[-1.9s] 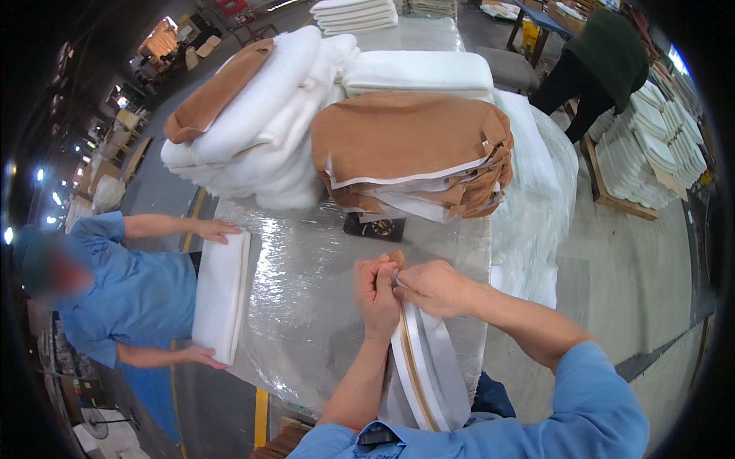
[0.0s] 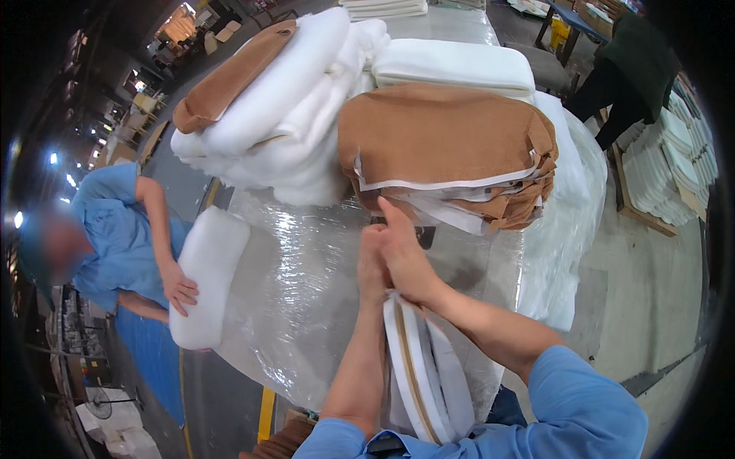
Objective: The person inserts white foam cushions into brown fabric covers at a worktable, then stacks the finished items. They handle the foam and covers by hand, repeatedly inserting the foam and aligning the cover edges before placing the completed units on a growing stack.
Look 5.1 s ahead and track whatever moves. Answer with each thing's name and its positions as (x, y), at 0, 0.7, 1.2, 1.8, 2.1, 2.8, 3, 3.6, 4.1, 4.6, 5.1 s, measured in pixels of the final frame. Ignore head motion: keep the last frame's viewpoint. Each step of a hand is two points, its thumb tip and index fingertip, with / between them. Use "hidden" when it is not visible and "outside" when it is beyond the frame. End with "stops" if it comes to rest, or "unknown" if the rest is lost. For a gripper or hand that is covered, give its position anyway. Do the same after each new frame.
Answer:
foam cushion in brown fabric cover: (418, 350) (420, 362) (422, 362) (418, 361) (413, 369) (393, 373) (421, 407) outside outside outside outside
left hand: (376, 236)/(393, 233) (400, 278)/(406, 260) (387, 286)/(393, 287) (379, 290)/(385, 293) (370, 298)/(365, 293) (336, 381)/(332, 355) (301, 383)/(296, 343) outside/(374, 392) outside/(361, 401) outside/(355, 388) outside/(436, 424)
right hand: (381, 235)/(387, 198) (409, 293)/(419, 294) (401, 324)/(415, 314) (380, 268)/(377, 274) (365, 278)/(364, 276) (492, 353)/(468, 269) (449, 447)/(494, 400) outside/(407, 416) outside/(381, 444) outside/(418, 444) outside/(466, 451)

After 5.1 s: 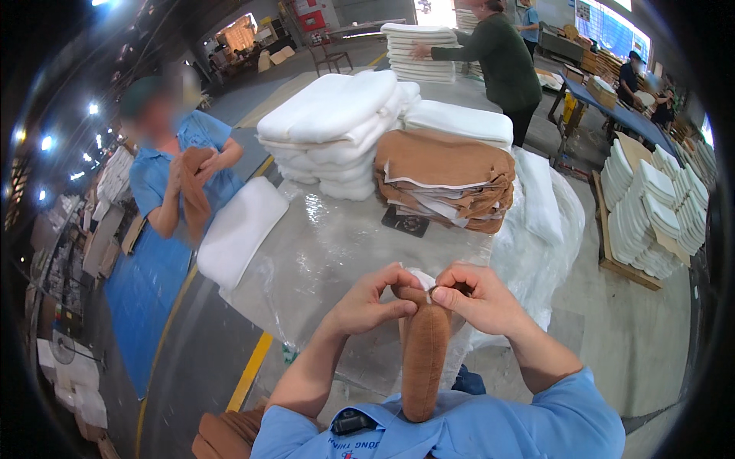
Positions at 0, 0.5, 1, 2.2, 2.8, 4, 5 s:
foam cushion in brown fabric cover: (425, 347) (416, 355) (412, 358) (376, 340) (369, 274) (442, 328) (428, 328)
left hand: (415, 315)/(418, 282) (395, 313)/(394, 301) (391, 307)/(410, 301) (326, 284)/(353, 270) (313, 238)/(324, 229) (447, 329)/(437, 298) (361, 383)/(357, 356)
right hand: (434, 293)/(438, 299) (416, 305)/(420, 298) (396, 310)/(397, 309) (392, 241)/(388, 236) (393, 304)/(405, 261) (467, 307)/(457, 325) (447, 338)/(397, 312)

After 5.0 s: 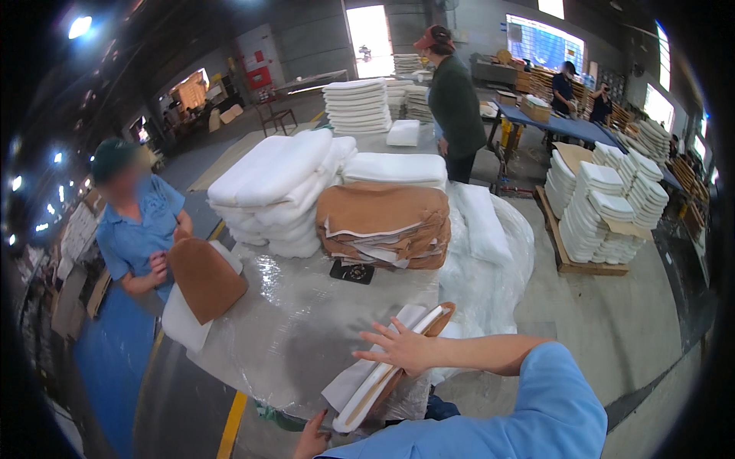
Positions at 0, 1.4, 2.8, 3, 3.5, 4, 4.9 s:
foam cushion in brown fabric cover: (388, 365) (371, 347) (385, 341) (387, 340) (382, 335) (375, 324) (361, 308)
left hand: (335, 425)/(327, 402) (346, 316)/(351, 307) (357, 306)/(357, 296) (367, 298)/(362, 289) (354, 284)/(357, 282) (350, 278)/(352, 279) (334, 283)/(340, 287)
right hand: (408, 371)/(354, 353) (372, 318)/(375, 322) (366, 284)/(365, 280) (372, 282)/(371, 280) (361, 276)/(354, 272) (357, 273)/(353, 275) (350, 278)/(345, 281)

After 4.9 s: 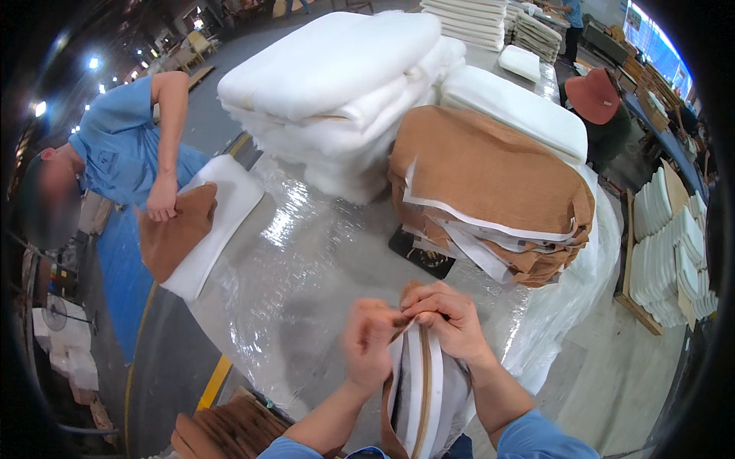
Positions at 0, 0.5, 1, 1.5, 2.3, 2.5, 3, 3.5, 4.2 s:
foam cushion in brown fabric cover: (423, 379) (411, 376) (434, 422) (442, 400) (418, 445) (411, 448) (432, 454) (442, 458) (432, 454)
left hand: (389, 316)/(397, 314) (397, 303)/(421, 301) (347, 401)/(318, 290) (389, 428)/(393, 367) (455, 450)/(455, 434) (472, 421)/(473, 407) (487, 418)/(476, 414) (495, 419)/(489, 415) (485, 416)/(481, 412)
right hand: (421, 316)/(409, 308) (414, 303)/(407, 283) (492, 387)/(466, 346) (547, 431)/(542, 389) (444, 416)/(442, 407) (433, 417)/(434, 407) (474, 430)/(457, 411) (482, 438)/(467, 436) (472, 406)/(454, 412)

